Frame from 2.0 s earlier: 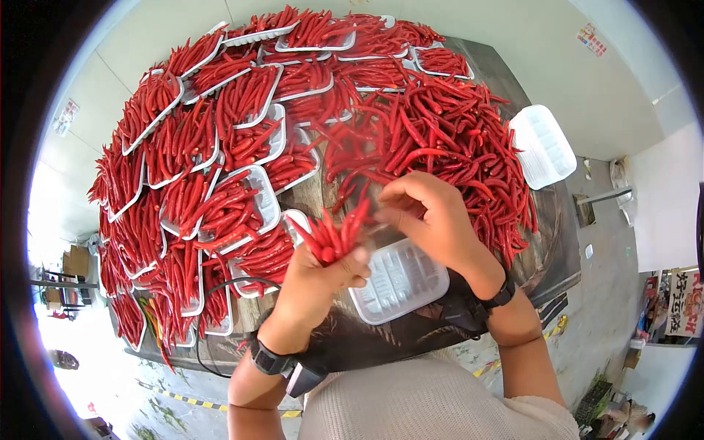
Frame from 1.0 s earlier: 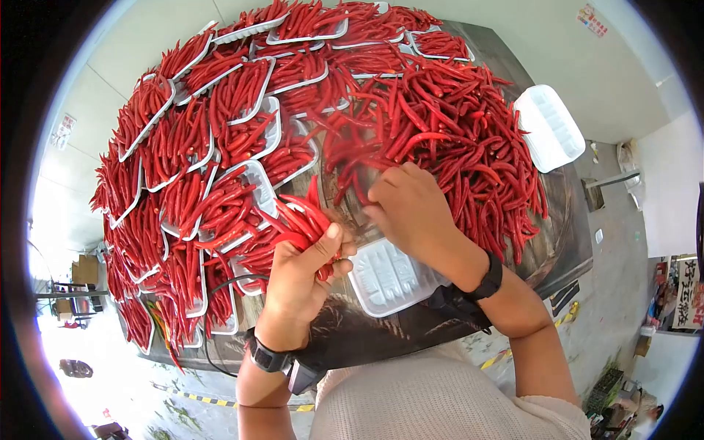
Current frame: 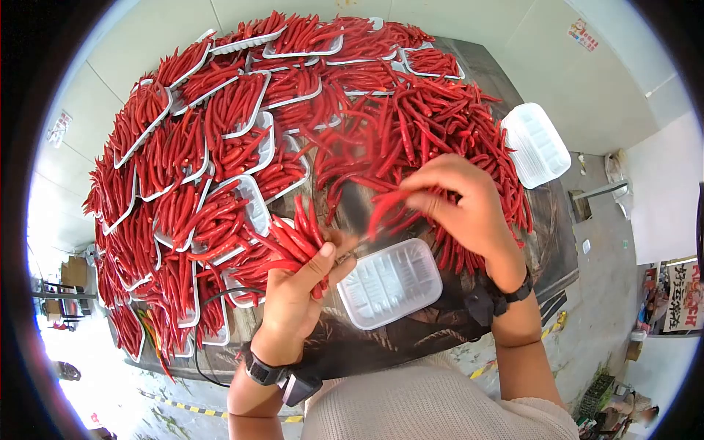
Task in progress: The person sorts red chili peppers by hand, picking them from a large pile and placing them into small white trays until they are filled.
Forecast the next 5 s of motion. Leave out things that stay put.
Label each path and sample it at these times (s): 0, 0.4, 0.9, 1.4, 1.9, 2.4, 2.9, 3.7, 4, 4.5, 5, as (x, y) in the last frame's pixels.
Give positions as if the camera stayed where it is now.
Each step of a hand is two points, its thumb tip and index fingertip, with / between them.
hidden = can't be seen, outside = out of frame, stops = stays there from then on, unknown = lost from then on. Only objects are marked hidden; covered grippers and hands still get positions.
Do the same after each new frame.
bunch of red chili peppers: (298, 242) (324, 247) (329, 250) (322, 246) (323, 245) (312, 247) (340, 256) (334, 252) (353, 263) (366, 261) (367, 274)
left hand: (325, 248)/(326, 230) (348, 266)/(351, 253) (351, 263)/(356, 243) (344, 273)/(349, 246) (345, 256)/(346, 232) (344, 268)/(343, 246) (371, 286)/(365, 258) (372, 273)/(368, 248) (395, 296)/(380, 247) (405, 302)/(381, 249) (324, 271)/(317, 262)
right hand: (412, 206)/(410, 188) (392, 208)/(391, 186) (383, 257)/(377, 241) (409, 203)/(401, 194) (361, 250)/(364, 235) (416, 210)/(410, 202) (383, 260)/(382, 240) (370, 254)/(374, 219) (364, 301)/(351, 219) (339, 275)/(353, 248) (353, 270)/(361, 250)

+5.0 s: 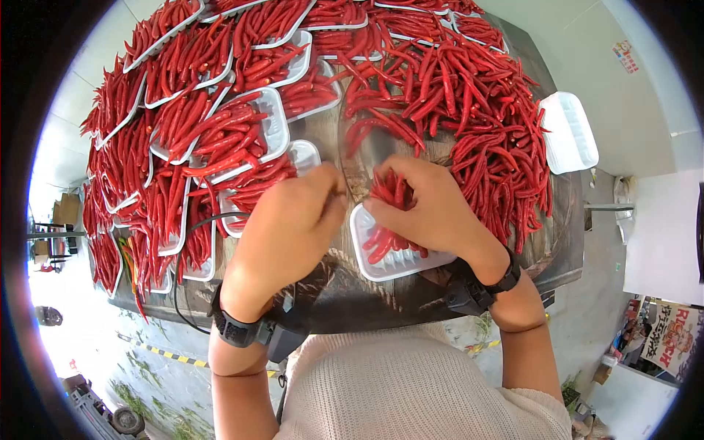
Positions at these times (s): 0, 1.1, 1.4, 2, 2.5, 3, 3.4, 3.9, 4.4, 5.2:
bunch of red chili peppers: hidden hidden hidden hidden (421, 138) (392, 145) (326, 149) (372, 174) (315, 139) (328, 148)
left hand: (343, 202)/(336, 191) (361, 234)/(345, 226) (399, 249)/(390, 234) (387, 223)/(371, 197) (382, 197)/(374, 191) (375, 171)/(383, 162) (343, 162)/(364, 167) (375, 186)/(386, 194) (324, 146)/(343, 150) (340, 161)/(348, 161)
right hand: (375, 209)/(386, 188) (422, 228)/(432, 210) (426, 193)/(437, 180) (425, 150)/(440, 143) (434, 156)/(441, 150) (420, 176)/(430, 162) (438, 152)/(449, 148) (400, 189)/(410, 166) (443, 147)/(451, 136) (398, 145)/(392, 134)

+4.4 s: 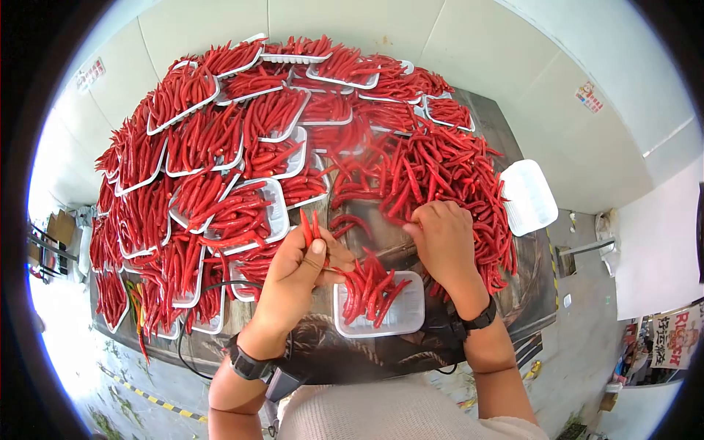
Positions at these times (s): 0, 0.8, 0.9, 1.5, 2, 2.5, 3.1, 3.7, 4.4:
left hand: (318, 237)/(332, 240) (330, 249)/(336, 248) (317, 241)/(326, 240) (330, 249)/(346, 239) (316, 238)/(324, 231) (326, 245)/(331, 245) (319, 240)/(328, 234) (323, 248)/(330, 239) (338, 256)/(345, 244)
right hand: (411, 230)/(417, 220) (373, 234)/(369, 225) (372, 238)/(369, 234) (368, 235)/(366, 218) (391, 243)/(390, 234) (415, 205)/(412, 197) (390, 253)/(382, 240) (409, 240)/(405, 230) (383, 218)/(390, 205)

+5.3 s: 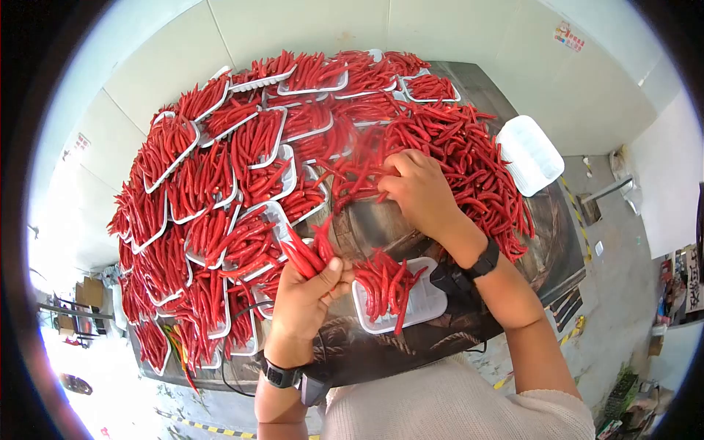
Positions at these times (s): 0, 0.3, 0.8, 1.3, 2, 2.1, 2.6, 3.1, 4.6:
bunch of red chili peppers: (311, 252) (332, 261) (305, 250) (298, 247) (295, 245) (293, 245) (294, 243) (293, 246) (299, 249)
left hand: (334, 259)/(338, 251) (354, 273)/(359, 255) (324, 255)/(330, 247) (320, 251)/(323, 244) (324, 256)/(317, 244) (321, 254)/(315, 241) (320, 255)/(318, 240) (312, 250)/(316, 237) (330, 263)/(329, 243)
right hand: (392, 192)/(382, 185) (378, 271)/(366, 256) (394, 187)/(394, 172) (351, 220)/(363, 210) (360, 204)/(360, 192) (368, 203)/(363, 191) (329, 217)/(314, 193) (352, 220)/(337, 211) (374, 203)/(378, 188)

